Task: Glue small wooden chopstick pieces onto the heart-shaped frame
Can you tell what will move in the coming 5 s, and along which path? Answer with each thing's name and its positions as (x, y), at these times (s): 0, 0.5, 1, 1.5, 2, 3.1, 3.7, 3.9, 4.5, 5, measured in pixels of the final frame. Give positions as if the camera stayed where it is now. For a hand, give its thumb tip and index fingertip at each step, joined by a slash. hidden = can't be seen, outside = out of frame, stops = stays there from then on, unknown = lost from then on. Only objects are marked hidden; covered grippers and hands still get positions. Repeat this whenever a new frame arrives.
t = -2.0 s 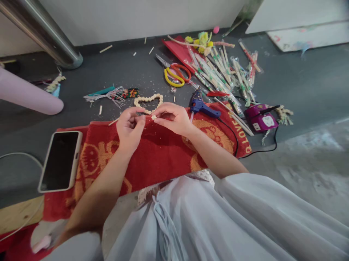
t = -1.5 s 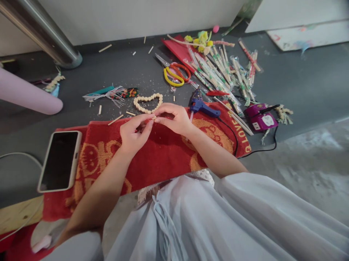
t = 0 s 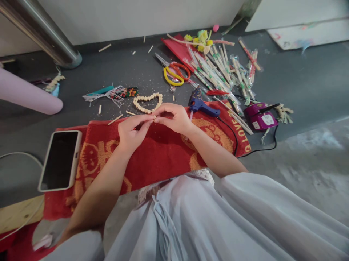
left hand: (151, 121)/(153, 119) (155, 125)/(154, 126) (141, 110)/(136, 114) (125, 104)/(98, 96) (134, 113)/(128, 106) (138, 116)/(139, 114) (140, 117)/(141, 116) stops

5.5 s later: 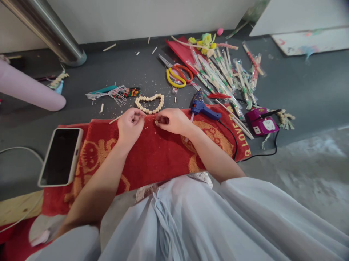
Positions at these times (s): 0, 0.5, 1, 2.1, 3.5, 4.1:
left hand: (142, 118)/(144, 117) (142, 119)/(144, 118) (142, 119)/(144, 118) (140, 102)/(135, 105) (135, 114)/(143, 116) (141, 121)/(150, 121)
right hand: (158, 124)/(157, 123) (157, 124)/(157, 123) (159, 126)/(157, 123) (166, 114)/(163, 117) (166, 113)/(163, 114) (165, 115)/(162, 118)

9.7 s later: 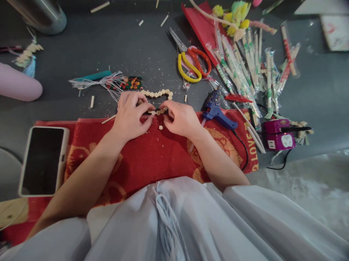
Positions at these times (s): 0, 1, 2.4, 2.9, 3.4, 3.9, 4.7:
left hand: (151, 115)/(153, 111) (151, 115)/(153, 112) (152, 115)/(153, 112) (151, 115)/(153, 112) (151, 116)/(153, 111) (142, 114)/(149, 112) (140, 114)/(142, 117)
right hand: (168, 117)/(160, 110) (166, 115)/(161, 112) (166, 116)/(161, 113) (166, 115)/(160, 112) (166, 115)/(160, 110) (170, 119)/(165, 113) (177, 107)/(185, 110)

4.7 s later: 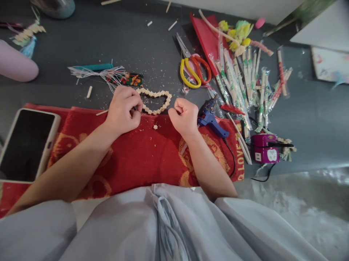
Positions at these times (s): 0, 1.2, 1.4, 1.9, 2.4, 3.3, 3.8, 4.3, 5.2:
small wooden flower-shaped piece: (155, 127) (155, 127) (155, 127) (155, 127) (156, 121) (153, 116) stops
left hand: (136, 111)/(138, 114) (146, 115)/(149, 110) (147, 115)/(149, 110) (134, 103)/(139, 106) (124, 103)/(135, 105) (125, 105)/(135, 106) stops
right hand: (173, 109)/(181, 113) (156, 117)/(154, 111) (156, 115)/(154, 111) (157, 130)/(158, 125) (158, 124)/(157, 121) (154, 118)/(156, 121) (154, 119)/(155, 109) stops

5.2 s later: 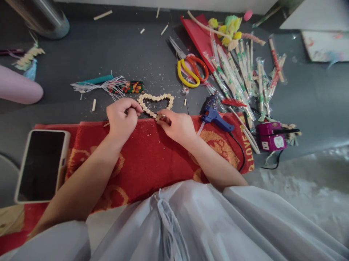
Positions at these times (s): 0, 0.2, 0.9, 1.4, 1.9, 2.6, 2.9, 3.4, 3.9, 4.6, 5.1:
heart-shaped wooden frame: (156, 104) (156, 104) (156, 104) (160, 108) stops
left hand: (132, 112)/(141, 113) (132, 112)/(140, 111) (130, 112)/(141, 111) (131, 112)/(141, 112) (131, 112)/(142, 112) (133, 112)/(143, 113) (150, 122)/(151, 123) (162, 126)/(153, 126) stops
right hand: (159, 120)/(157, 115) (160, 121)/(157, 115) (159, 121)/(158, 115) (164, 124)/(162, 119) (163, 122)/(162, 119) (164, 125)/(163, 119) (179, 113)/(176, 112) (206, 121)/(214, 115) (210, 122)/(220, 109) (216, 124)/(219, 114) unknown

